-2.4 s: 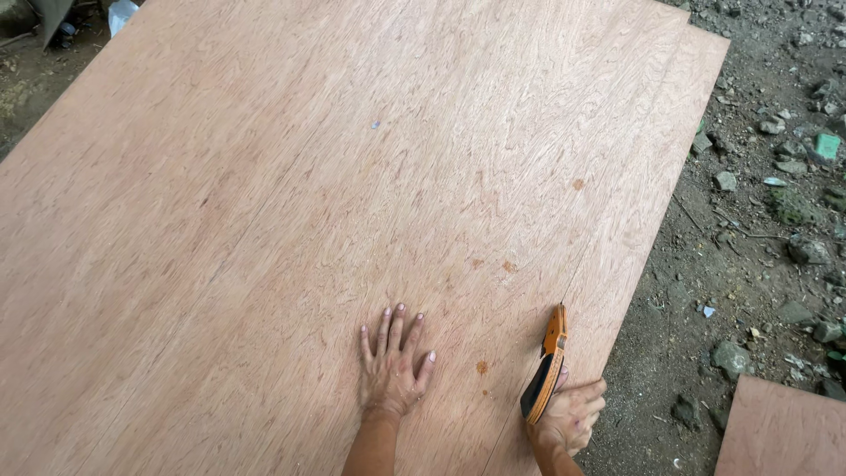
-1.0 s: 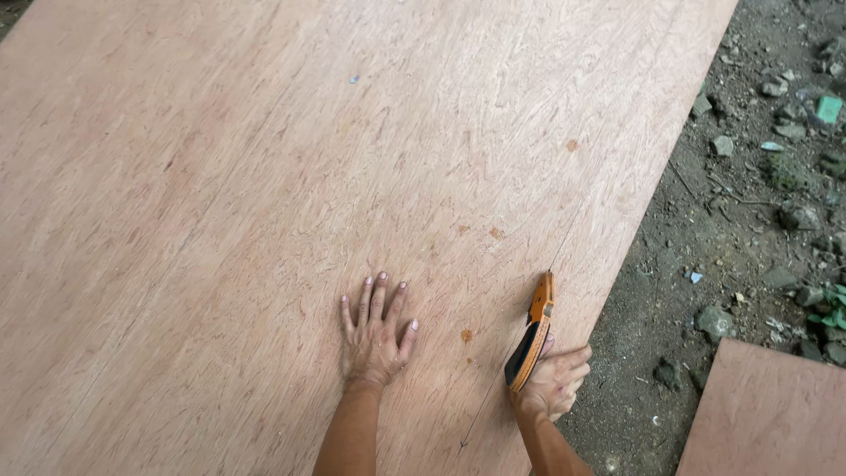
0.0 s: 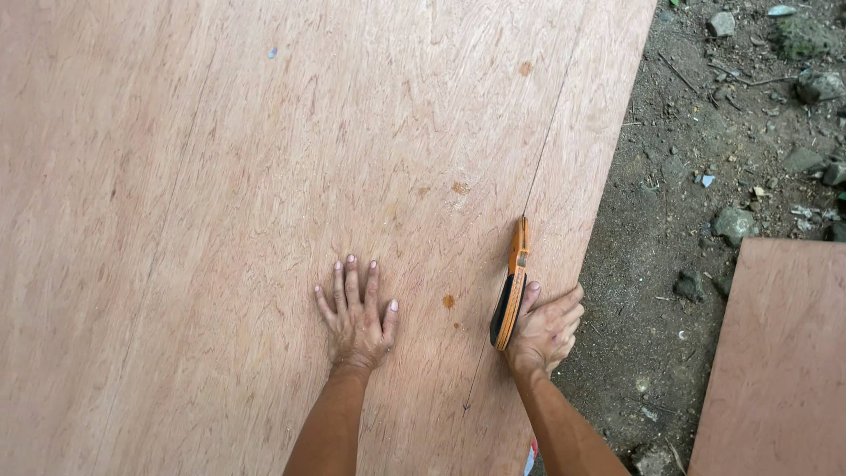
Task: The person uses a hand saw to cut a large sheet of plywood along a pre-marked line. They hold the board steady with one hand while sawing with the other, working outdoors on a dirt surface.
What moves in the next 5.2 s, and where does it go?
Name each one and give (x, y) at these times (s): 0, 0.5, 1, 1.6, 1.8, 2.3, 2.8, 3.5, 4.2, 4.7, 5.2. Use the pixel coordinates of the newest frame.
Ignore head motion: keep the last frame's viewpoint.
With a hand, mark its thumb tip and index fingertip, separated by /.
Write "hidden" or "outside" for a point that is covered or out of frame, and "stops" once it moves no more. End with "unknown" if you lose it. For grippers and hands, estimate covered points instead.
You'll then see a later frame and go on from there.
hand saw with orange and black handle: (513, 280) (513, 280) (513, 280) (513, 280) (513, 280) (524, 267) (521, 320) (544, 219) (564, 147) (565, 126) (563, 135)
left hand: (395, 303)/(372, 262) (394, 303)/(371, 262) (403, 285)/(379, 244) (434, 239)/(415, 197) (433, 241)/(416, 198) (436, 241)/(417, 198) stops
right hand: (533, 280)/(582, 285) (534, 281)/(584, 283) (535, 276)/(585, 281) (544, 294)/(585, 289) (549, 310)/(573, 294) (503, 281)/(534, 253) (501, 373)/(540, 334) (524, 272)/(560, 234) (544, 190)/(578, 145) (546, 167)/(579, 124) (544, 176)/(578, 135)

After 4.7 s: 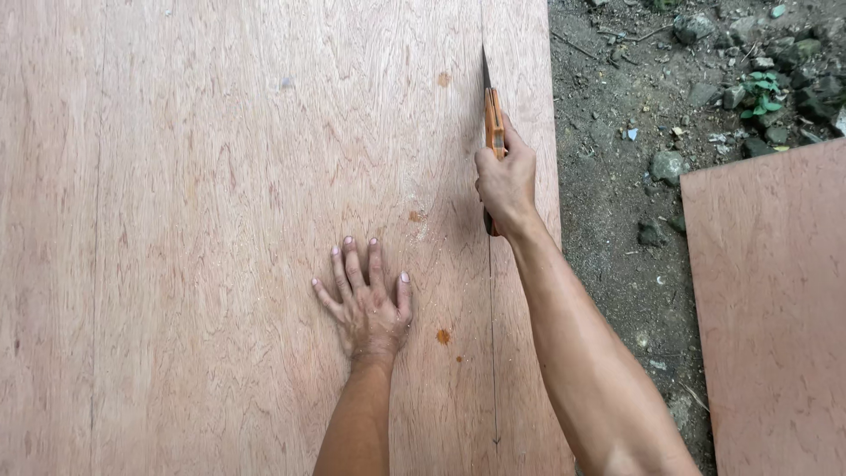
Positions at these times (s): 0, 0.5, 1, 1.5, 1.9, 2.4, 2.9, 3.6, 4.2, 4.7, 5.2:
hand saw with orange and black handle: (494, 126) (496, 136) (498, 96) (499, 77) (506, 120) (509, 177) (505, 160) (496, 112) (506, 146) (511, 209) (524, 279)
right hand: (488, 169)/(505, 119) (489, 179)/(507, 130) (493, 143)/(508, 87) (497, 123)/(511, 66) (503, 172)/(520, 114) (505, 221)/(520, 165) (501, 215)/(520, 155) (492, 149)/(500, 107) (502, 191)/(515, 135) (507, 244)/(521, 189) (522, 326)/(529, 270)

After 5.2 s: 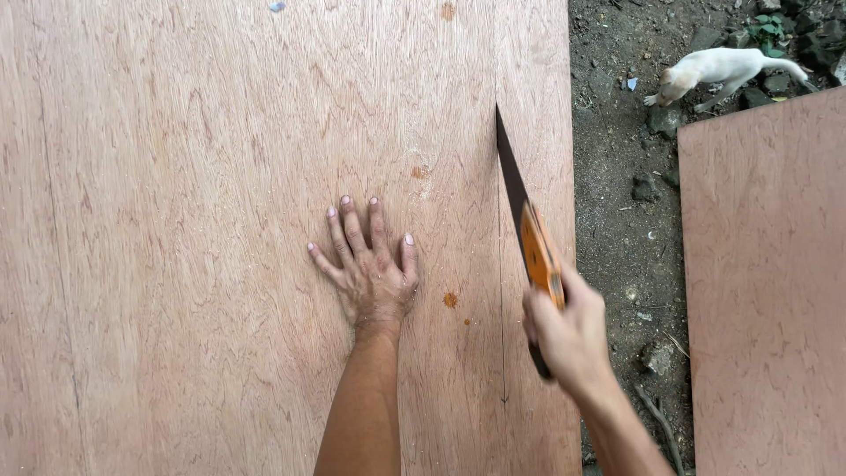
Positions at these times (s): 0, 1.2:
hand saw with orange and black handle: (533, 235) (518, 269)
right hand: (531, 284)/(537, 226) (512, 309)/(513, 274)

